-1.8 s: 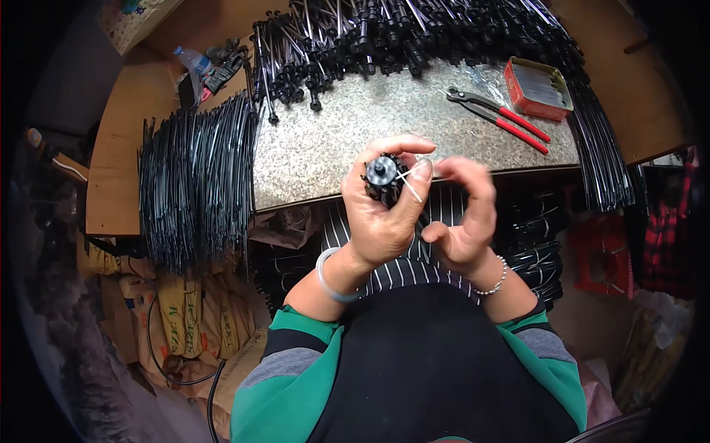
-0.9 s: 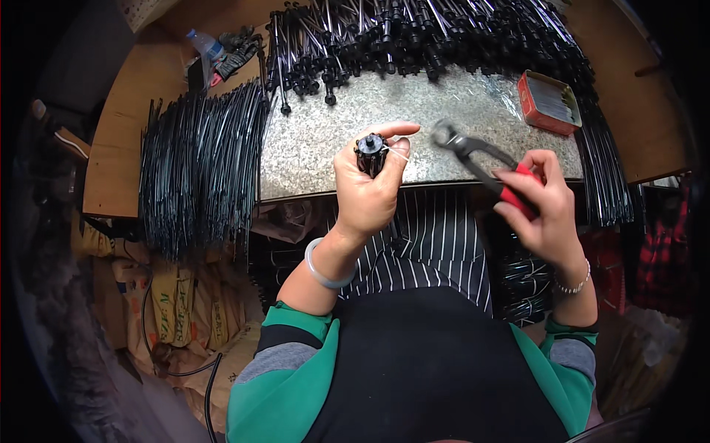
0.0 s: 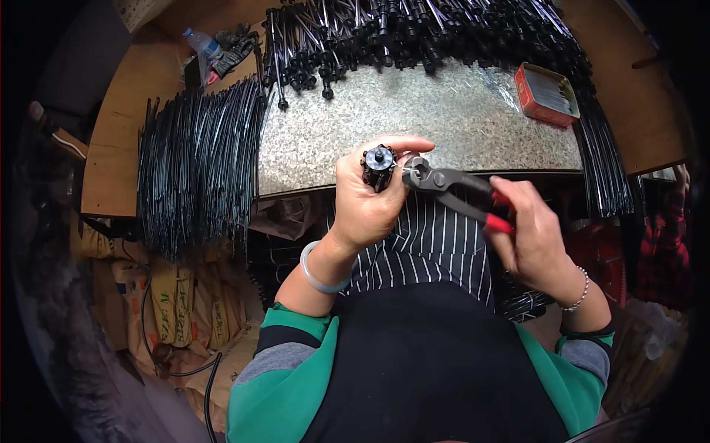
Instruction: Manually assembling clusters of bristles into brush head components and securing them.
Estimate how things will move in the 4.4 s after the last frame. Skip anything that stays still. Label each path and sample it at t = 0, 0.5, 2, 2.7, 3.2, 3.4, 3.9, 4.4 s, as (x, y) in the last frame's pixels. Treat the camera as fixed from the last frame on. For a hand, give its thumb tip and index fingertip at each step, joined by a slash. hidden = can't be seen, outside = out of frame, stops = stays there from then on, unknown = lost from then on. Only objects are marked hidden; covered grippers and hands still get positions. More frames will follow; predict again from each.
black umbrella frame assembly: (378, 167) (383, 174) (380, 172) (415, 52) (451, 48) (447, 48) (430, 40) (428, 44)
red-handled pincers: (460, 194) (463, 228) (508, 127) (529, 133) stops
left hand: (411, 159)/(425, 148) (429, 171)/(433, 150) (327, 103)/(357, 93) (446, 85)/(403, 29) (462, 65)/(451, 10) (455, 57)/outside (452, 56)/outside (437, 56)/(424, 9)
right hand: (493, 243)/(490, 197) (493, 283)/(474, 256) (501, 155)/(514, 119) (416, 130)/(460, 49) (461, 96)/(497, 36) (454, 91)/(454, 64) (438, 97)/(456, 77) (444, 111)/(457, 91)

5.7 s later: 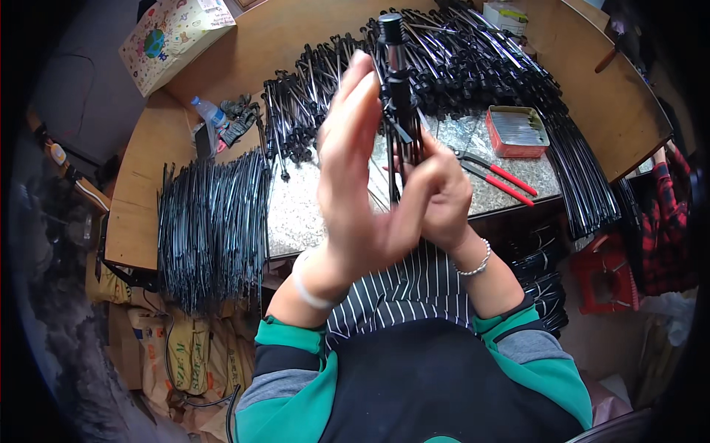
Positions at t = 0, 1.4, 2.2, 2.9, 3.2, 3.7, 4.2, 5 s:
black umbrella frame assembly: (401, 120) (396, 135) (393, 139) (366, 150) (341, 174) (409, 281) (357, 229) (361, 228)
red-handled pincers: (493, 177) (493, 177) (493, 177) (493, 177) (493, 177) (493, 177) (484, 167) (435, 247)
left hand: (429, 169)/(366, 96) (405, 145)/(398, 100) (414, 171)/(383, 89) (413, 153)/(396, 110) (405, 170)/(413, 153) (426, 273)/(429, 228) (384, 217)/(399, 203) (388, 221)/(402, 210)
right hand: (408, 165)/(417, 124) (414, 183)/(412, 170) (403, 184)/(409, 174) (403, 204)/(413, 188) (422, 228)/(449, 195) (426, 260)/(438, 286) (500, 194)/(504, 183) (479, 291)/(485, 278)

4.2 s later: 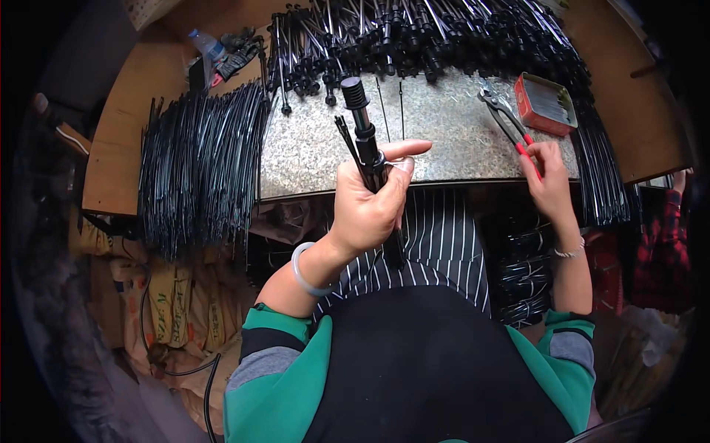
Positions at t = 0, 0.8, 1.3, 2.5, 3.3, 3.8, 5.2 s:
black umbrella frame assembly: (373, 172) (377, 171) (381, 176) (395, 186) (517, 224) hidden hidden
red-handled pincers: (513, 131) (461, 205) (456, 233) (465, 217) (505, 133) (505, 133) (502, 126)
left hand: (408, 161)/(426, 148) (410, 167)/(427, 157) (413, 181)/(432, 164) (408, 197)/(434, 178) (524, 213)/(542, 208) (416, 137)/(396, 82) (201, 132)/(194, 128)
right hand: (523, 163)/(529, 153) (498, 262)/(506, 249) (480, 291)/(464, 250) (479, 240)/(495, 228) (471, 226)/(475, 158) (578, 194)/(602, 172) (527, 146)/(534, 130)

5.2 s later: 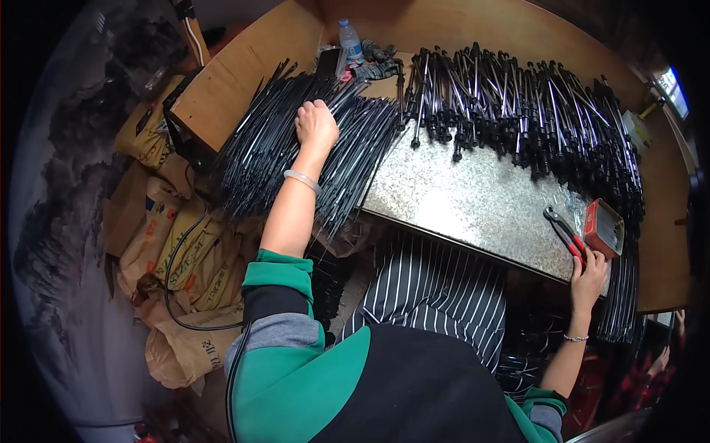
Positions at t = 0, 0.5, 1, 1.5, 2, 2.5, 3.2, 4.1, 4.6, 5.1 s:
bunch of black umbrella ribs: (331, 102) (405, 70) (549, 170) (538, 218) (510, 246) (535, 255) (554, 245) (557, 235) (555, 233) (562, 229)
left hand: (322, 115)/(316, 108) (377, 93)/(380, 81) (520, 202)/(520, 171) (485, 286)/(485, 298) (482, 318)/(470, 340) (510, 308)/(519, 262) (572, 207)/(569, 166) (565, 196)/(564, 147) (550, 186)/(553, 150) (556, 196)/(552, 156)
right hand: (578, 258)/(588, 248) (514, 228)/(540, 193) (531, 153)/(532, 166) (554, 176)/(550, 175) (552, 280)/(551, 275) (536, 327)/(521, 312) (551, 328)/(547, 295) (553, 312)/(545, 284) (553, 306)/(546, 282) (557, 301)/(549, 294)

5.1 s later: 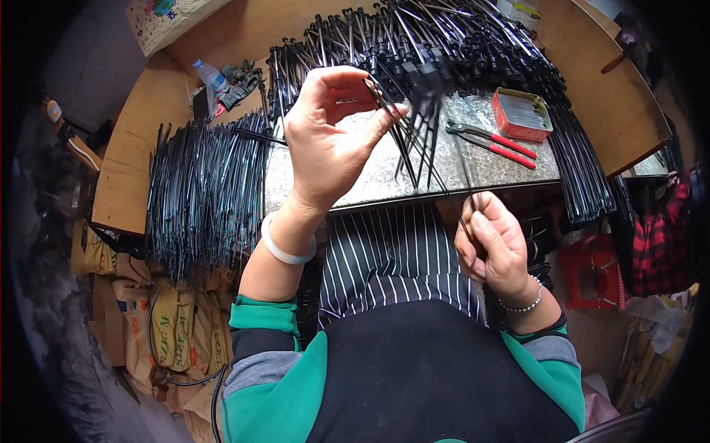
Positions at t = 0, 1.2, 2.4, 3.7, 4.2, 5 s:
bunch of black umbrella ribs: (427, 138) (459, 127) (422, 161) (419, 151) (421, 153) (425, 170)
left hand: (399, 110)/(368, 76) (376, 120)/(343, 60) (417, 104)/(429, 107) (421, 186)/(452, 180) (422, 184)/(451, 179) (436, 183)/(463, 176)
right hand: (475, 214)/(460, 211) (491, 197)/(478, 198) (455, 234)/(451, 229) (434, 176)/(425, 166) (438, 173)/(433, 163) (515, 110)/(516, 105)

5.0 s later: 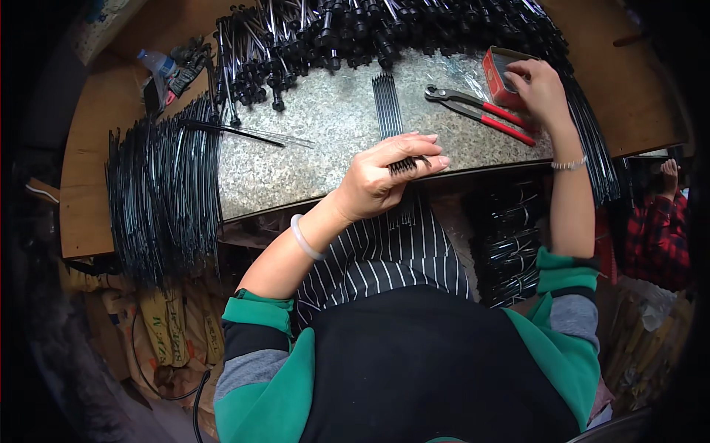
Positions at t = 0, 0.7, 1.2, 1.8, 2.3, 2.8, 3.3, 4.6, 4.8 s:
thin metal wire: hidden hidden (427, 152) (426, 151) (421, 161) (425, 161) (417, 164) (409, 166) (408, 168)
left hand: (410, 168)/(444, 163) (404, 161)/(439, 156) (405, 161)/(437, 158) (406, 160)/(436, 159) (406, 163)/(438, 162) (408, 165)/(440, 162) (414, 165)/(439, 163) (416, 170)/(429, 160) (415, 174)/(427, 158)
right hand: (508, 72)/(510, 67) (513, 70)/(515, 67) (455, 165)/(447, 153) (450, 164)/(445, 151) (440, 164)/(440, 155) (447, 164)/(445, 152) (439, 165)/(436, 156) (434, 165)/(432, 155) (432, 167)/(428, 158)

